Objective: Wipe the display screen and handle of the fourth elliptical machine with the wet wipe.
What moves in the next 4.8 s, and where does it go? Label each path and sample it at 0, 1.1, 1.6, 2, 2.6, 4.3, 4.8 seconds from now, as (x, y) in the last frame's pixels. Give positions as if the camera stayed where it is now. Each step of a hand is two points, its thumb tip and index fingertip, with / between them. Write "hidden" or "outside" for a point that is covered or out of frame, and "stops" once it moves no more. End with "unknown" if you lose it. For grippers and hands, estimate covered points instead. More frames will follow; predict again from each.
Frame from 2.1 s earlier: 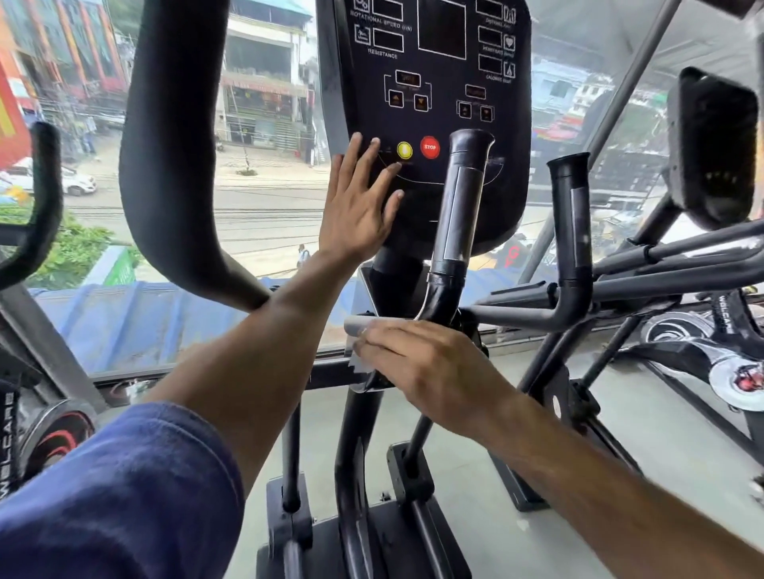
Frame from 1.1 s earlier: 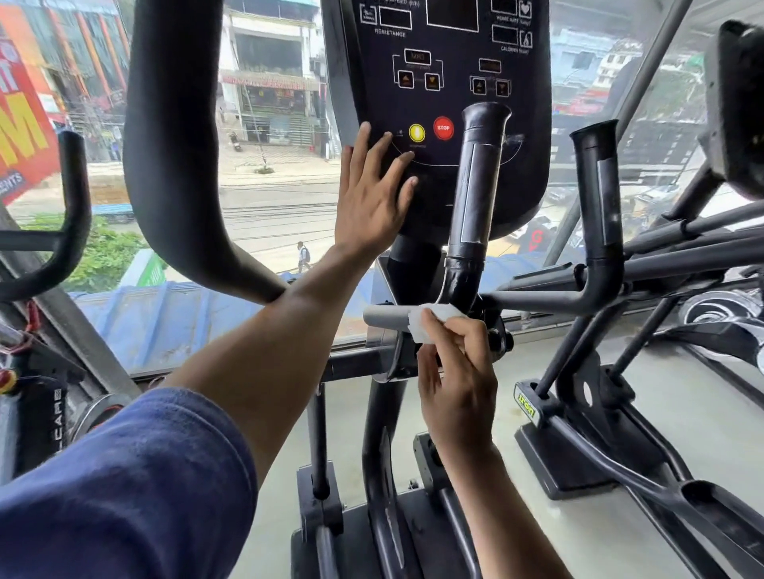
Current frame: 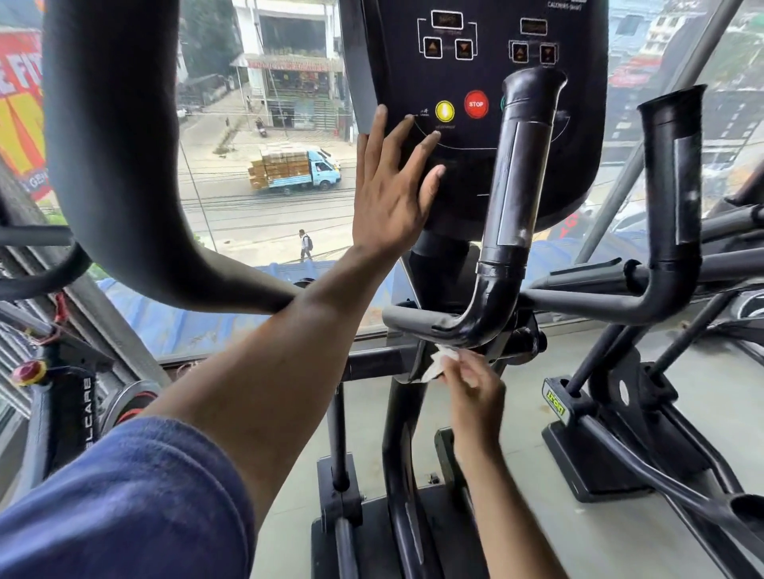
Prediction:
white wet wipe: (438, 362) (397, 319) (410, 324) (381, 316) (382, 318) (454, 307) (421, 317)
left hand: (431, 158)/(422, 133) (430, 163)/(423, 135) (426, 137)/(408, 103) (420, 137)/(410, 102) (417, 137)/(407, 98) (409, 142)/(404, 104) unknown
right hand: (452, 354)/(449, 344) (408, 320)/(398, 328) (424, 312)/(413, 330) (406, 295)/(378, 316) (397, 297)/(380, 324) (457, 301)/(452, 308) unknown

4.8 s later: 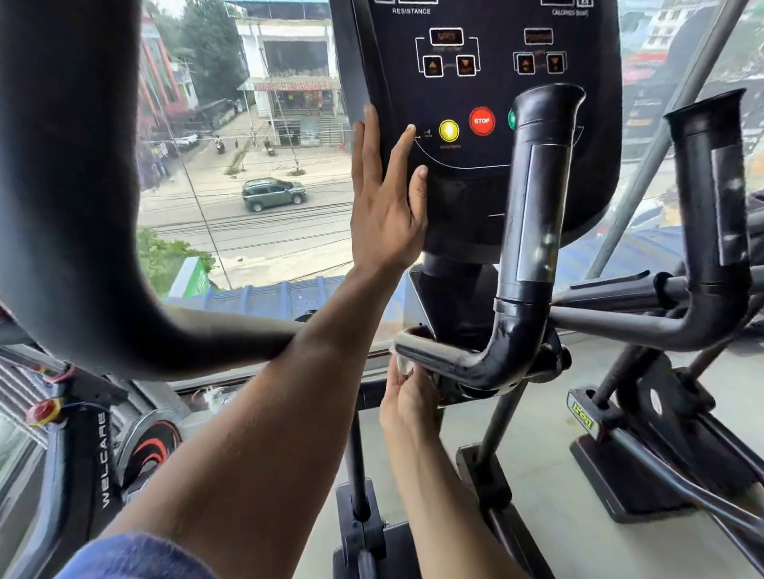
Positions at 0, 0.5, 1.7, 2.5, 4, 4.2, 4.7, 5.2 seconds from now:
white wet wipe: (435, 347) (399, 359) (592, 325) (498, 426) hidden hidden hidden hidden

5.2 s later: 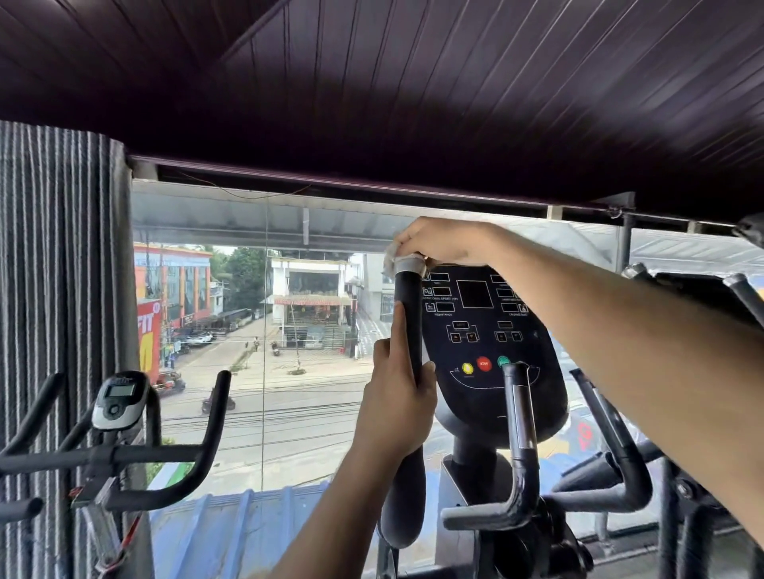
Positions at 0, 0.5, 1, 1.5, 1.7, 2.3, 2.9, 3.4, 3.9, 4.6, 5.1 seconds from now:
white wet wipe: (394, 257) (417, 261) (427, 294) (390, 290) (390, 297) (432, 309) (422, 339) (417, 282) (411, 270) (417, 277) (415, 337)
left hand: (429, 361)/(401, 297) (435, 372)/(401, 303) (428, 412)/(396, 349) (436, 429)/(397, 366) (438, 433)/(400, 367) (428, 430)/(396, 370) (427, 424)/(395, 365) (433, 432)/(389, 366) (425, 426)/(388, 363) stops
right hand: (398, 257)/(392, 268) (426, 267)/(413, 256) (417, 298)/(402, 294) (408, 305)/(393, 296) (404, 303)/(385, 296) (434, 305)/(423, 301) (429, 331)/(418, 321) (420, 293)/(411, 279) (420, 276)/(407, 263) (423, 279)/(412, 271) (418, 348)/(413, 339)

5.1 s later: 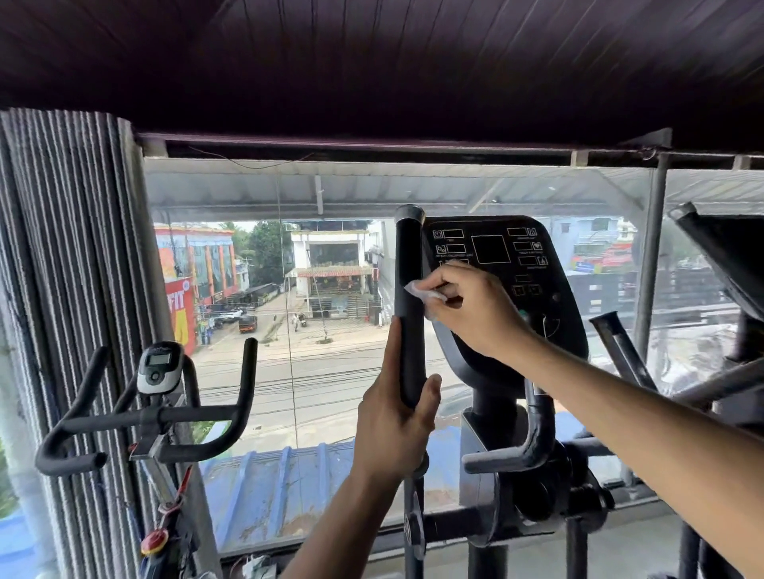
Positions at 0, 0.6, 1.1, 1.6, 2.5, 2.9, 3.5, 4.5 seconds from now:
white wet wipe: (424, 291) (425, 315) (426, 319) (422, 303) (423, 289) (421, 290) (419, 308) (417, 291)
left hand: (437, 377)/(398, 320) (432, 391)/(400, 333) (416, 243)/(415, 216) (420, 248)/(427, 222) (419, 243)/(423, 215) (421, 235)/(440, 205) (422, 239)/(438, 214) (422, 237)/(438, 232)
right hand: (427, 302)/(422, 293) (434, 323)/(427, 316) (432, 331)/(427, 322) (430, 316)/(415, 301) (432, 298)/(421, 288) (430, 301)/(419, 295) (429, 323)/(416, 314) (427, 303)/(412, 288)

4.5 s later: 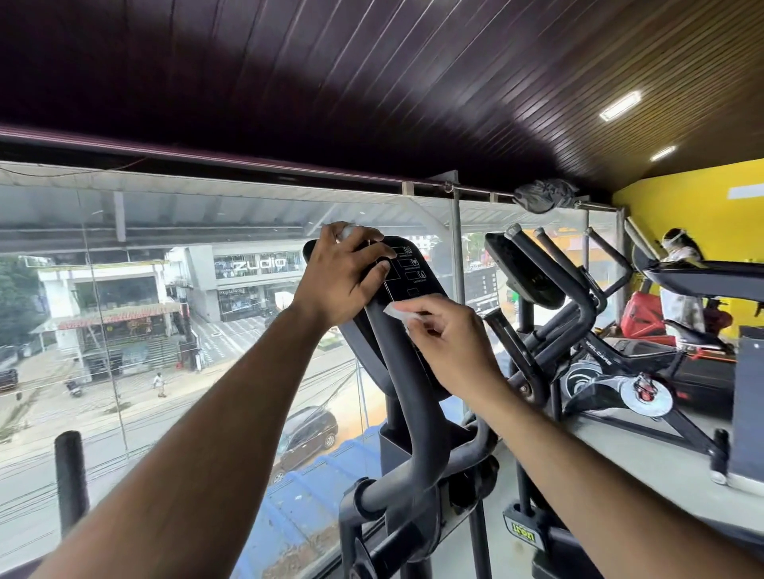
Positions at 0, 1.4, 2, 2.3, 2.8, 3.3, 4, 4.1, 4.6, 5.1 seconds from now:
white wet wipe: (401, 314) (389, 353) (389, 343) (371, 309) (366, 301) (354, 320) (388, 332) (396, 355) (395, 362) (424, 372)
left hand: (382, 258)/(388, 252) (376, 249)/(379, 261) (377, 250)/(384, 249) (372, 242)/(379, 240) (368, 236)/(379, 239) (367, 237)/(379, 239) (384, 262)/(376, 236) (390, 267)/(373, 231) stops
right hand: (414, 325)/(397, 312) (419, 361)/(392, 363) (421, 375)/(390, 376) (399, 321)/(377, 325) (398, 306)/(375, 315) (401, 319)/(364, 334) (417, 362)/(384, 352) (424, 389)/(389, 375) (418, 382)/(394, 374) (440, 383)/(426, 372)

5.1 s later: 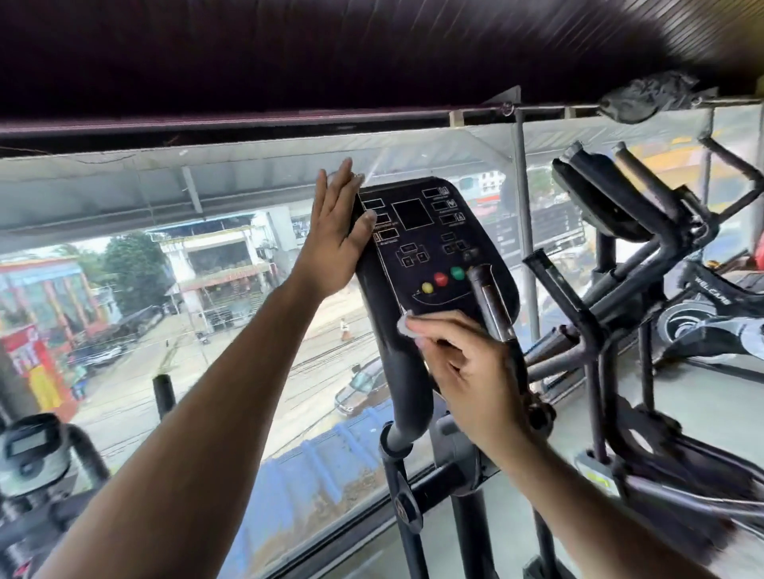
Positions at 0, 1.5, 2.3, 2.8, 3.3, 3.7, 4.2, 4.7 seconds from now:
white wet wipe: (408, 326) (390, 282) (394, 281) (398, 280) (355, 321) (339, 287) (357, 321) (393, 348)
left hand: (373, 212)/(359, 180) (367, 196)/(364, 182) (357, 188)/(368, 183) (360, 190)/(372, 191) (358, 189)/(372, 195) (356, 189)/(371, 194) (365, 202)/(367, 191) (363, 209)/(366, 188)
right hand: (427, 337)/(409, 326) (385, 292)/(381, 280) unknown

